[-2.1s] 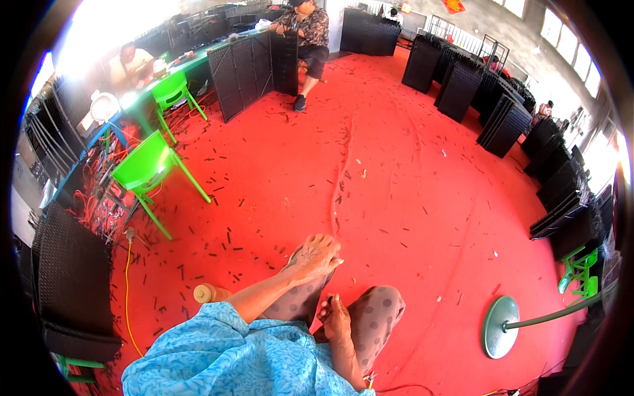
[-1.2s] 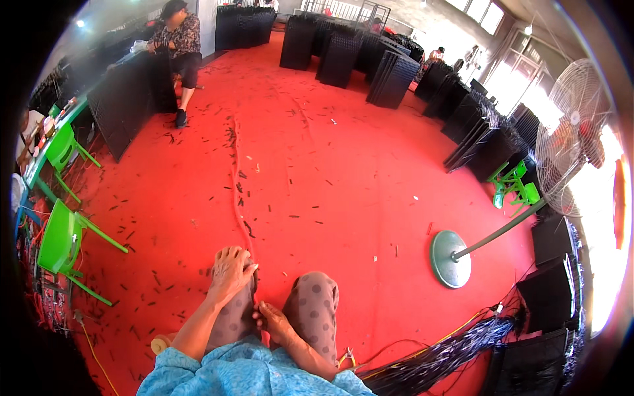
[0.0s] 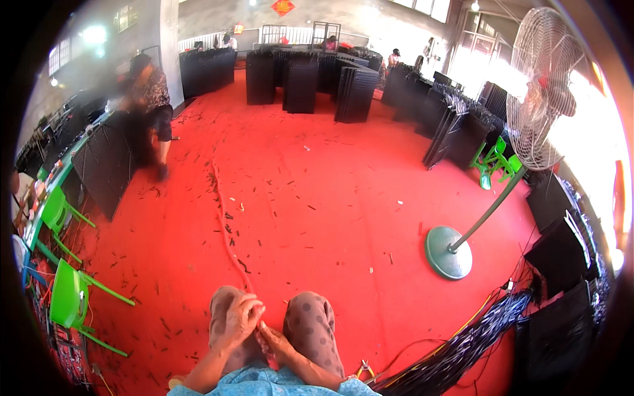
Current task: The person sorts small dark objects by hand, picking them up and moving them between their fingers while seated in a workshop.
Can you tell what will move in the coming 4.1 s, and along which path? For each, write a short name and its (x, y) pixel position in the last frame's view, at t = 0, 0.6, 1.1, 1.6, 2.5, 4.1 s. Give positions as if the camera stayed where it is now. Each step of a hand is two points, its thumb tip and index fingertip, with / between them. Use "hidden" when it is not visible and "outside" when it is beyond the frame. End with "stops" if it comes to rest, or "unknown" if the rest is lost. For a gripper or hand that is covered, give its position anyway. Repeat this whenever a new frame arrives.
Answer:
left hand: (260, 307)/(257, 302) (265, 326)/(267, 322) (243, 314)/(237, 313) (252, 315)/(245, 311) (252, 314)/(253, 309) (254, 314)/(253, 303)
right hand: (262, 321)/(256, 333) (275, 316)/(261, 326) (285, 306)/(286, 299) (297, 303)/(298, 293) (303, 300)/(304, 291) (303, 301)/(304, 292)

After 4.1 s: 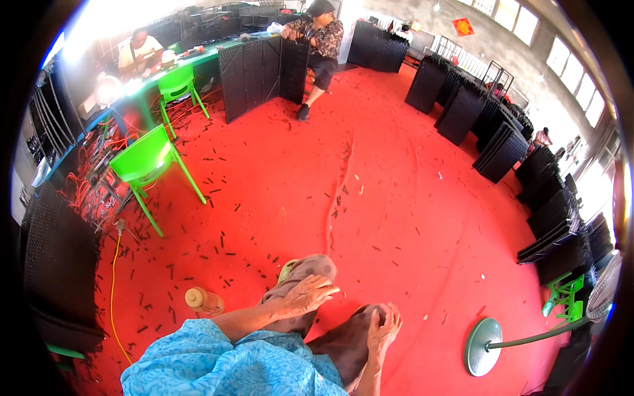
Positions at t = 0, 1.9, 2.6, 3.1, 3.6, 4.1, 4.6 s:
left hand: (329, 295)/(337, 286) (331, 298)/(334, 292) (330, 299)/(326, 296) (326, 297)/(327, 293) (364, 235)/(367, 231) (390, 234)/(393, 236) (399, 238)/(402, 236)
right hand: (376, 311)/(384, 305) (377, 311)/(383, 306) (375, 311)/(382, 305) (384, 312)/(391, 307) (374, 236)/(357, 238) (393, 242)/(379, 236) (406, 240)/(395, 237)

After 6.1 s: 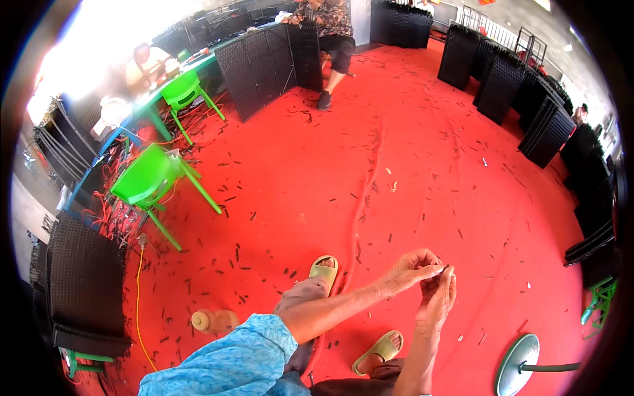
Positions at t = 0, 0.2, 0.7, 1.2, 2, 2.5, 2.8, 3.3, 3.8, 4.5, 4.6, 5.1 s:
short dark plastic rattan strip: (444, 268) (436, 266) (427, 261) (418, 260) (430, 266) (428, 263) (425, 263) (426, 262) (436, 260) (443, 270) (448, 273) (437, 263)
left hand: (436, 265)/(435, 264) (432, 258)/(433, 257) (427, 254)/(429, 249) (422, 244)/(423, 240) (433, 255)/(437, 259) (430, 250)/(434, 256) (428, 247)/(431, 254) (428, 247)/(430, 255) (431, 254)/(432, 257) (437, 266)/(442, 262) (439, 267)/(445, 262) (429, 254)/(430, 253)
right hand: (451, 266)/(442, 265) (452, 264)/(441, 264) (431, 263)/(427, 262) (416, 266)/(412, 265) (431, 266)/(425, 261) (429, 265)/(425, 257) (426, 264)/(422, 258) (429, 266)/(423, 259) (436, 265)/(426, 261) (454, 268)/(448, 270) (457, 270)/(452, 272) (454, 265)/(448, 268)

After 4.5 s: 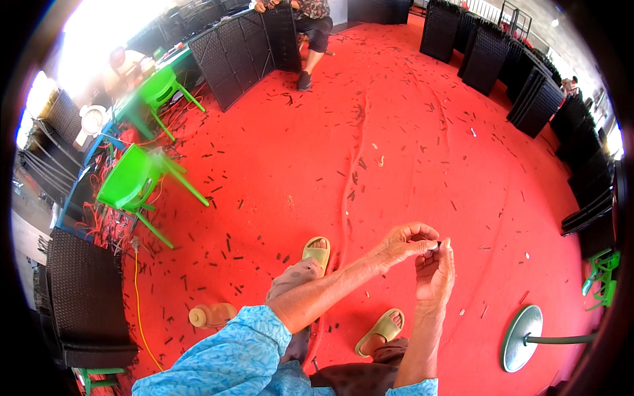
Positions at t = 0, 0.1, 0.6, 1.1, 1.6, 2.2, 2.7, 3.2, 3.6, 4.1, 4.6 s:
short dark plastic rattan strip: (439, 244) (445, 247) (432, 236) (430, 245) (429, 239) stops
left hand: (432, 239)/(437, 235) (434, 241)/(439, 235) (423, 227)/(423, 226) (423, 236)/(428, 232) (424, 234)/(428, 232) (423, 229)/(425, 230) (424, 225)/(424, 228) (423, 223)/(423, 227) (423, 224)/(423, 230) (423, 220)/(427, 231) (426, 223)/(429, 235)
right hand: (449, 240)/(443, 243) (453, 243)/(449, 245) (450, 238)/(444, 241) (444, 237)/(438, 237) (439, 237)/(432, 233) (434, 237)/(427, 232) (426, 237)/(419, 235) (424, 237)/(416, 235) (424, 238)/(414, 237) (428, 239)/(417, 239) (431, 240)/(421, 242)

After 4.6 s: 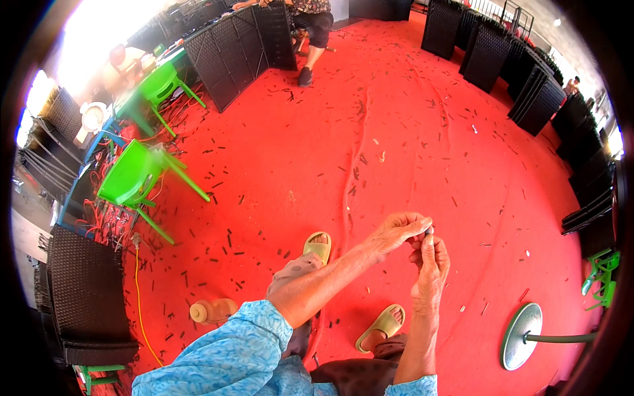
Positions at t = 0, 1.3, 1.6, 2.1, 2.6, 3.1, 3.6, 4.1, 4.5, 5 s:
short dark plastic rattan strip: (427, 230) (426, 230) (426, 231) (427, 224) (422, 235) (418, 245) (424, 242) hidden hidden hidden
left hand: (426, 218)/(428, 230) (425, 220)/(424, 225) (425, 220)/(425, 226) (428, 225)/(431, 230) (407, 202)/(415, 204) (422, 212)/(436, 223) (423, 237)/(431, 228) (418, 229)/(423, 224) (419, 228)/(425, 223) (414, 224)/(418, 222)
right hand: (430, 235)/(420, 237) (427, 233)/(420, 237) (428, 233)/(420, 238) (430, 234)/(422, 237) (435, 232)/(429, 227) (448, 242)/(424, 225) (460, 244)/(435, 220) (432, 230)/(420, 234) (423, 231)/(412, 228) (421, 230)/(413, 231)

